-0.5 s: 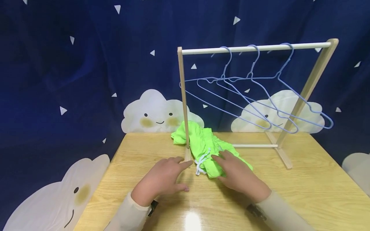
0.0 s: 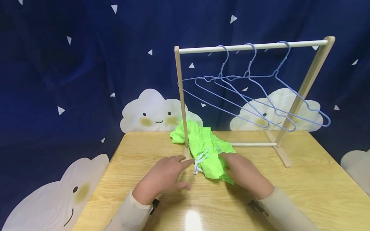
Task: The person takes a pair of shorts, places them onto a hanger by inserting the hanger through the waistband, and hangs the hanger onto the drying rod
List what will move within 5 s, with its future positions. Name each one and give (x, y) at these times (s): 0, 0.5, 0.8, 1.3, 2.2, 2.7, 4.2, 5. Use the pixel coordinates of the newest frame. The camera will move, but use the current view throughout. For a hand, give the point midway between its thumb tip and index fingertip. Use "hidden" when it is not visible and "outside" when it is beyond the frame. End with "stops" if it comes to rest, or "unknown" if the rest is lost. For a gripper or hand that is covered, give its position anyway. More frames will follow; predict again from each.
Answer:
neon green shorts: (207, 151) (214, 153) (214, 152) (213, 150) (214, 154) (217, 162) (222, 181) (216, 187)
left hand: (194, 173) (206, 160) (211, 155) (215, 158) (215, 162) (209, 165) (199, 163) (199, 163)
right hand: (226, 165) (225, 159) (225, 160) (223, 162) (224, 164) (227, 162) (259, 142) (269, 137)

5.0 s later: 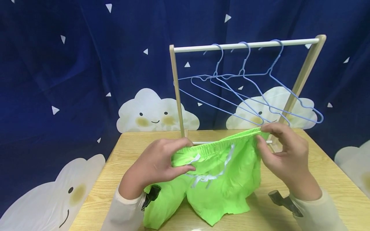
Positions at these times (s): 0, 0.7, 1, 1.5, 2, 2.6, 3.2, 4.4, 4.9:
neon green shorts: (208, 180) (206, 177) (210, 175) (211, 174) (210, 174) (203, 176) (201, 178) (198, 180) (199, 184)
left hand: (195, 160) (186, 151) (185, 148) (180, 152) (174, 154) (167, 154) (164, 148) (167, 141) (173, 144)
right hand: (262, 134) (264, 134) (271, 132) (273, 129) (260, 127) (254, 150) (248, 157) (242, 164) (240, 129)

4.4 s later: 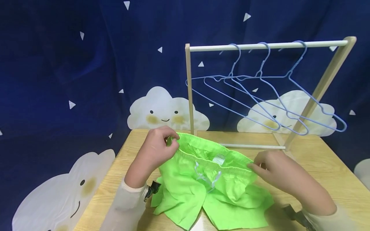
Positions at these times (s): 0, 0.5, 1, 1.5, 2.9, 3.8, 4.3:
blue wire hanger: (234, 94) (234, 94) (234, 94) (232, 95) (255, 114) (252, 163) (246, 166)
right hand: (255, 169) (256, 134) (254, 102) (249, 111) (285, 138) (291, 182) (286, 185)

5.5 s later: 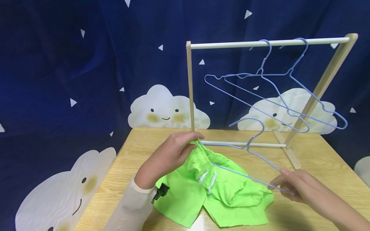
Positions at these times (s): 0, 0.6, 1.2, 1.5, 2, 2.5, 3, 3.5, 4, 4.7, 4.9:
neon green shorts: (209, 187) (211, 188) (207, 187) (204, 186) (201, 185) (201, 186) (200, 186) (199, 185) (198, 182) (206, 182) (207, 182)
blue wire hanger: (240, 162) (230, 161) (220, 163) (218, 163) (212, 157) (216, 161) (218, 164) (215, 158) (206, 152) (208, 147) (208, 148)
left hand: (202, 144) (206, 145) (212, 148) (208, 147) (203, 143) (208, 146) (209, 148) (205, 145) (195, 140) (198, 142) (199, 143)
right hand: (279, 179) (263, 177) (251, 177) (251, 173) (247, 161) (216, 181) (211, 177) (216, 185) (239, 191) (274, 172) (280, 168)

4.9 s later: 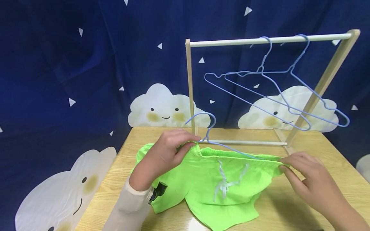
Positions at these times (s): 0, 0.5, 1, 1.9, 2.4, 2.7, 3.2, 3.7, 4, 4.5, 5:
neon green shorts: (207, 181) (206, 182) (205, 182) (209, 184) (213, 184) (213, 184) (217, 183) (221, 180) (223, 179) (224, 179) (223, 176)
blue wire hanger: (208, 147) (208, 148) (211, 149) (218, 152) (222, 153) (223, 154) (226, 154) (237, 146) (240, 144) (240, 142) (234, 138)
left hand: (199, 142) (198, 142) (203, 142) (209, 143) (213, 147) (215, 148) (210, 148) (194, 144) (194, 142) (196, 138) (189, 133)
right hand: (281, 167) (280, 161) (275, 161) (256, 156) (243, 153) (242, 153) (247, 150) (261, 143) (265, 141) (266, 141) (270, 139)

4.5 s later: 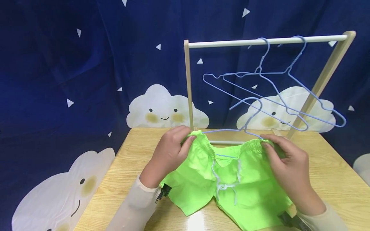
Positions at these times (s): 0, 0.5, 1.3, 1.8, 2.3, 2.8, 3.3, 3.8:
neon green shorts: (223, 179) (221, 176) (220, 170) (232, 170) (270, 153) (248, 115) (229, 125) hidden
blue wire hanger: (238, 142) (232, 139) (225, 130) (236, 126) (273, 101) (250, 63) (219, 83) hidden
left hand: (194, 139) (188, 134) (180, 130) (185, 129) (186, 128) (187, 130) (188, 131) unknown
right hand: (264, 141) (268, 139) (271, 137) (291, 133) (339, 116) (304, 77) (261, 90) unknown

